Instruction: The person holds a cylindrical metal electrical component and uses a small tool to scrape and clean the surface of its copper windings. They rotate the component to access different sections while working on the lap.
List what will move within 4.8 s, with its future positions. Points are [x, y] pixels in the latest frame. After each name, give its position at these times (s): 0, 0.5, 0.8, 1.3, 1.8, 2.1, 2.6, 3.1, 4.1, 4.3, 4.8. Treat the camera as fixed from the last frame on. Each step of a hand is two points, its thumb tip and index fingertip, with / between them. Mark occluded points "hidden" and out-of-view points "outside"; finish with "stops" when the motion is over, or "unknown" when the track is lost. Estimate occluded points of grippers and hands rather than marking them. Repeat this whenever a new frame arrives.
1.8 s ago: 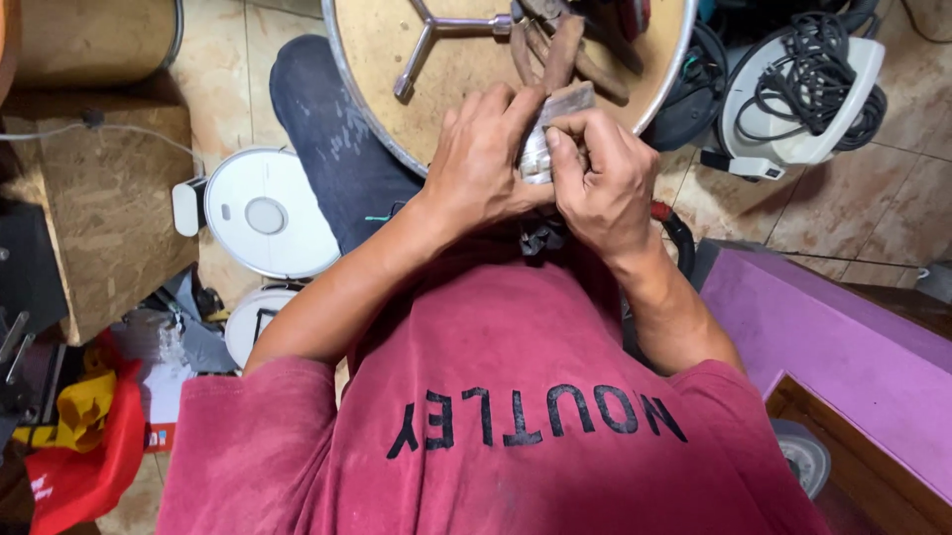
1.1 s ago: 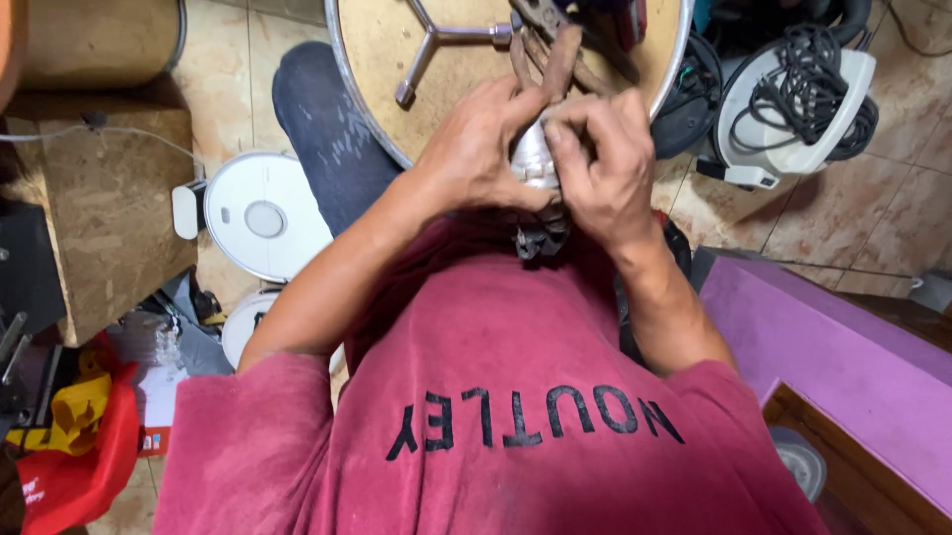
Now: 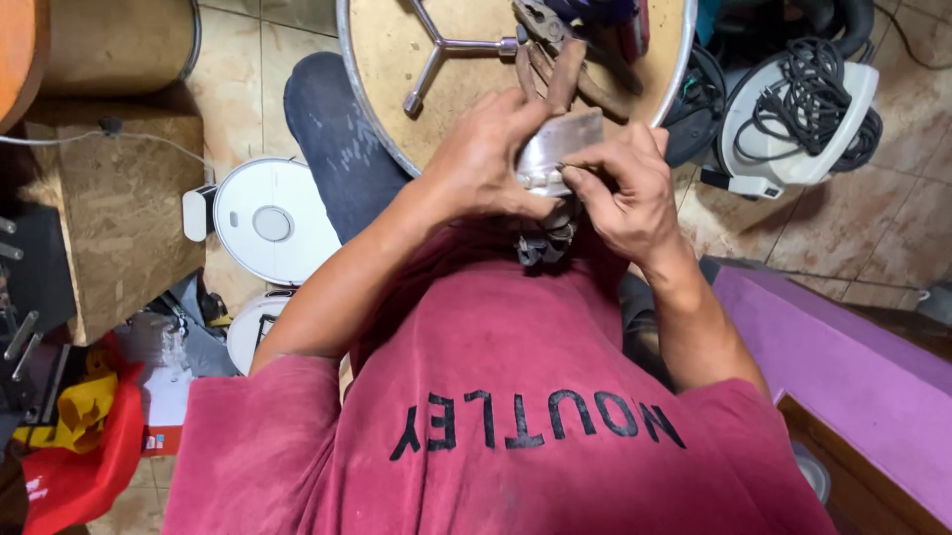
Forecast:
cylindrical metal vacuum motor: [547, 181] [557, 183] [545, 184] [545, 184] [553, 184] [549, 185] [505, 186] [503, 174] stops
small folded piece of brown sandpaper: [570, 165] [580, 111] [555, 159] [558, 172] [574, 160] [565, 159] [514, 144] [520, 125] [524, 126] [518, 124] [521, 142]
left hand: [544, 199]/[556, 116] [544, 208]/[560, 122] [545, 203]/[559, 117] [547, 196]/[545, 125] [542, 212]/[566, 109] [549, 202]/[563, 108] [511, 199]/[498, 118] [509, 187]/[484, 127] stops
right hand: [569, 174]/[568, 167] [588, 117]/[590, 112] [552, 168]/[554, 161] [557, 179]/[560, 177] [576, 166]/[575, 169] [563, 163]/[565, 158] [516, 154]/[519, 149] [516, 128]/[519, 133] [518, 133]/[520, 138] [514, 131]/[515, 129] [523, 153]/[524, 148]

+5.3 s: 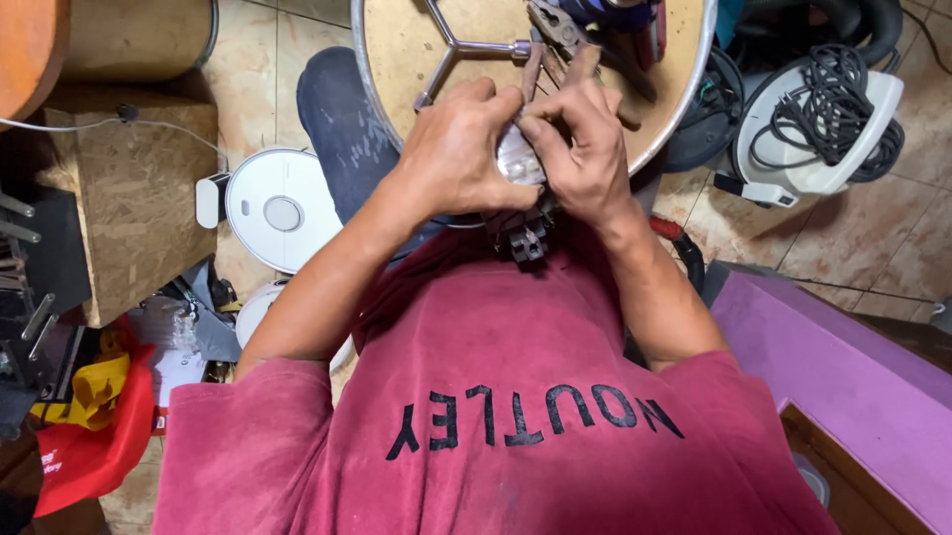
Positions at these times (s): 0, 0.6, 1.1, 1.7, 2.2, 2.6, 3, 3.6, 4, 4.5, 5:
small folded piece of brown sandpaper: [530, 117] [537, 128] [546, 145] [548, 141] [540, 131] [530, 133] [538, 158] [546, 156] [541, 143] [542, 162] [538, 144]
left hand: [524, 185]/[507, 130] [526, 186]/[506, 133] [528, 187]/[508, 124] [529, 189]/[509, 126] [530, 188]/[536, 52] [536, 188]/[534, 53] [531, 189]/[534, 44] [530, 186]/[517, 104] [524, 194]/[511, 130] stops
right hand: [524, 122]/[527, 122] [535, 136]/[540, 136] [545, 155]/[549, 153] [546, 148]/[546, 148] [540, 134]/[543, 143] [527, 140]/[531, 140] [539, 170]/[539, 160] [545, 169]/[548, 165] [536, 146]/[546, 148] [542, 168]/[545, 167] [532, 152]/[537, 152]

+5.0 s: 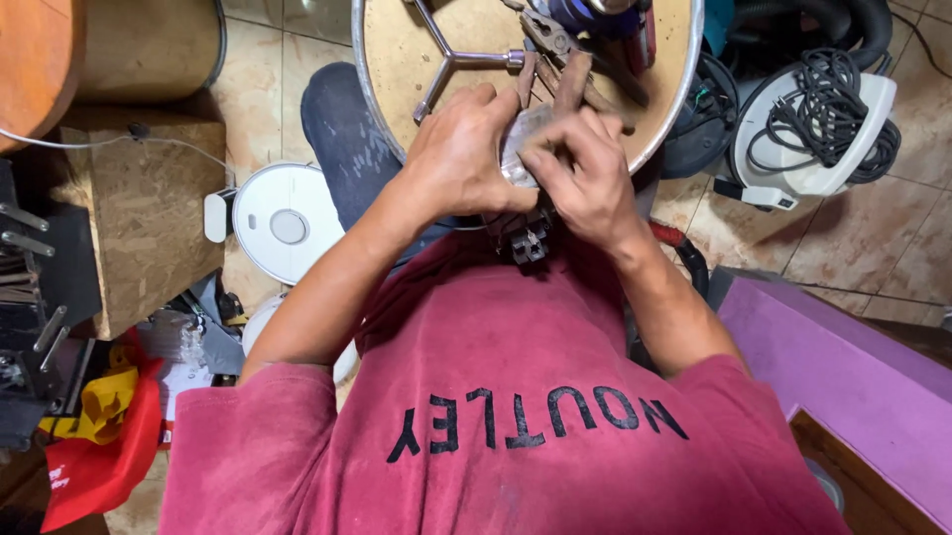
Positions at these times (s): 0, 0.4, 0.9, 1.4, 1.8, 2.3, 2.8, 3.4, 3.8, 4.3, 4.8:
small folded piece of brown sandpaper: [530, 147] [534, 161] [530, 140] [534, 150] [554, 139] [553, 153] [540, 127] [543, 131] [551, 145] [542, 126] [545, 156]
right hand: [524, 155]/[529, 154] [533, 170]/[536, 163] [523, 143]/[529, 147] [532, 155]/[538, 158] [552, 143]/[555, 141] [552, 160]/[553, 158] [536, 133]/[541, 136] [539, 138]/[545, 136] [550, 155]/[551, 158] [539, 132]/[545, 135] [541, 161]/[544, 165]

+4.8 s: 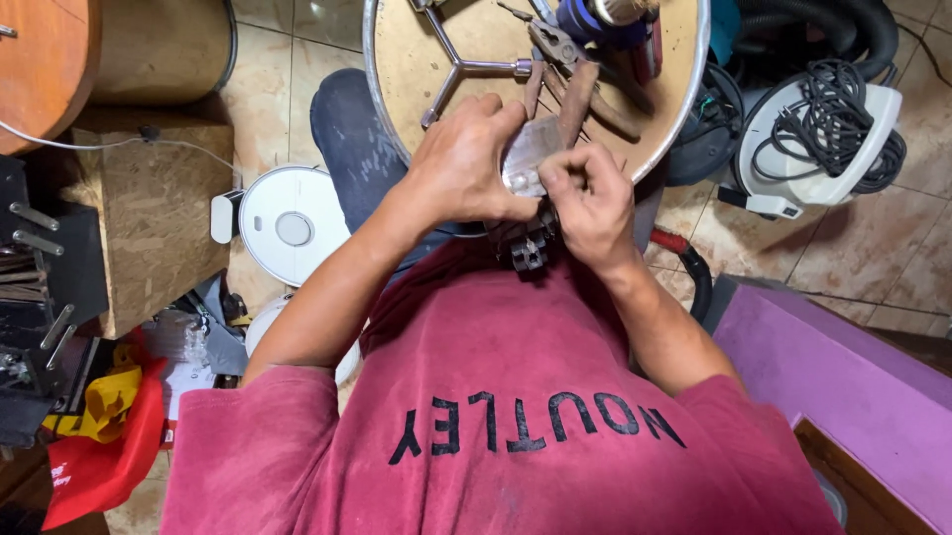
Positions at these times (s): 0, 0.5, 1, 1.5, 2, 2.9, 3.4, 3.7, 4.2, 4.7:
cylindrical metal vacuum motor: [525, 181] [527, 182] [531, 180] [548, 215] [530, 211] [468, 188] [497, 187] [505, 205] [496, 189] [491, 165]
small folded piece of brown sandpaper: [549, 165] [550, 153] [594, 138] [704, 211] [686, 162] hidden hidden [609, 275] [616, 224] hidden
left hand: [523, 203]/[513, 137] [526, 203]/[508, 143] [520, 204]/[506, 140] [541, 256]/[536, 138] [498, 234]/[491, 127] [440, 154]/[496, 146] [440, 165]/[498, 167] [435, 163]/[496, 170] [496, 326]/[417, 174] [521, 244]/[460, 177]
right hand: [545, 171]/[548, 174] [549, 163]/[548, 164] [596, 128]/[589, 115] [746, 154]/[707, 144] [727, 131]/[705, 134] [552, 247]/[539, 136] [535, 273]/[550, 164] [536, 294]/[574, 194] [536, 266]/[573, 154] [530, 209]/[545, 112]

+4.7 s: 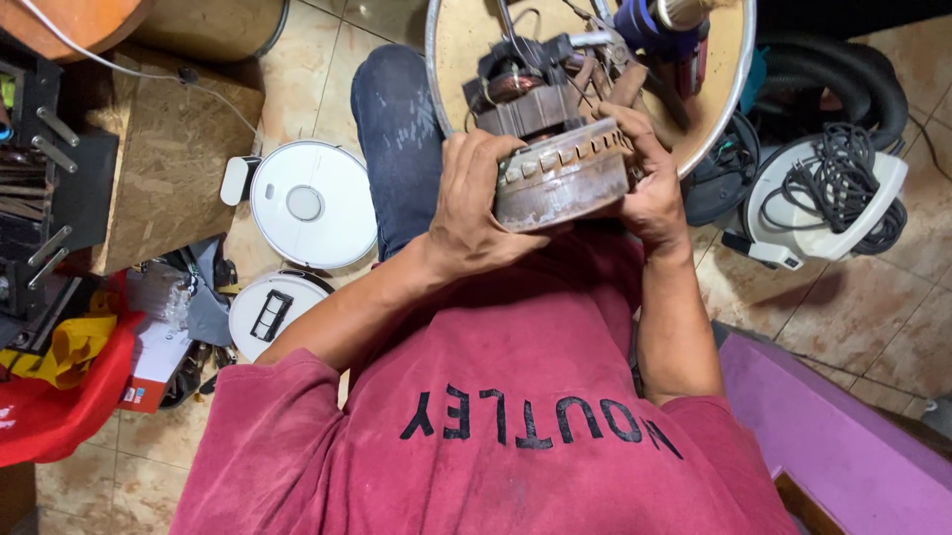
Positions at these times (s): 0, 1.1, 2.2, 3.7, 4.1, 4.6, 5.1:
cylindrical metal vacuum motor: [547, 144] [536, 124] [538, 120] [542, 99] [543, 98] [545, 116] [537, 115]
small folded piece of brown sandpaper: hidden [619, 187] [615, 141] [575, 143] [575, 147] [591, 128] [584, 122]
left hand: [567, 221]/[525, 145] [565, 188]/[538, 123] [567, 196]/[550, 124] [575, 154]/[571, 132] [577, 154]/[566, 146] [588, 205]/[567, 113] [588, 203]/[562, 125]
right hand: [572, 197]/[601, 106] [660, 146]/[640, 111] [629, 141]/[627, 128] [581, 150]/[586, 141] [587, 156]/[585, 145] [591, 144]/[593, 116] [581, 127]/[576, 119]

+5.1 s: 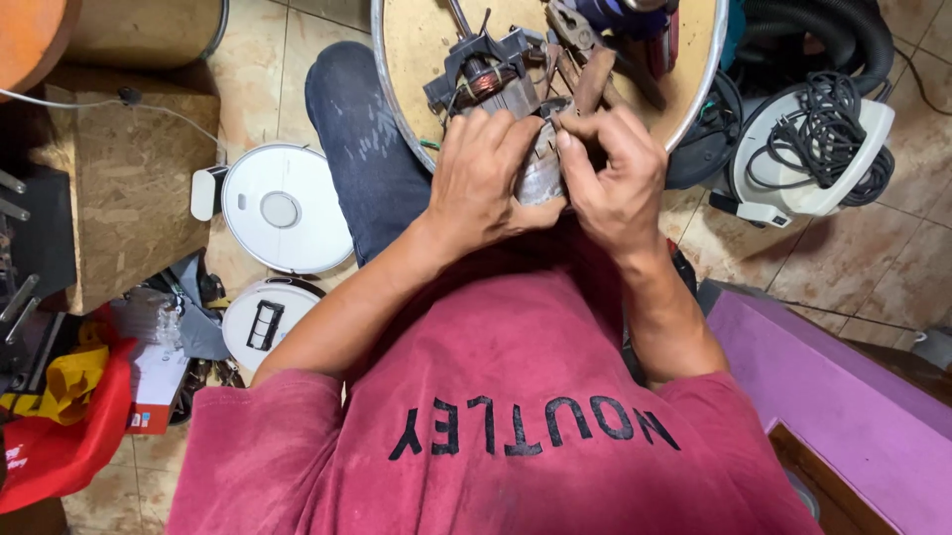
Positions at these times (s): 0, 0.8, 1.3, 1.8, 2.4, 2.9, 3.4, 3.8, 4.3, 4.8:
small folded piece of brown sandpaper: [565, 125] [569, 127] [573, 152] [564, 154] [562, 152] [579, 155] [575, 149] [559, 141] [552, 141] [562, 138]
left hand: [576, 206]/[542, 125] [571, 200]/[551, 114] [553, 166]/[560, 140] [566, 167]/[564, 128] [559, 162]/[565, 142] [565, 152]/[562, 140] [557, 148]/[555, 141] [562, 146]/[560, 137] [545, 153]/[559, 124] [548, 150]/[562, 114]
right hand: [562, 131]/[556, 122] [569, 144]/[575, 106] [589, 167]/[583, 152] [587, 160]/[582, 151] [588, 160]/[586, 147] [586, 173]/[586, 146] [597, 161]/[600, 142] [567, 148]/[567, 139] [563, 144]/[572, 135] [572, 147]/[568, 138]

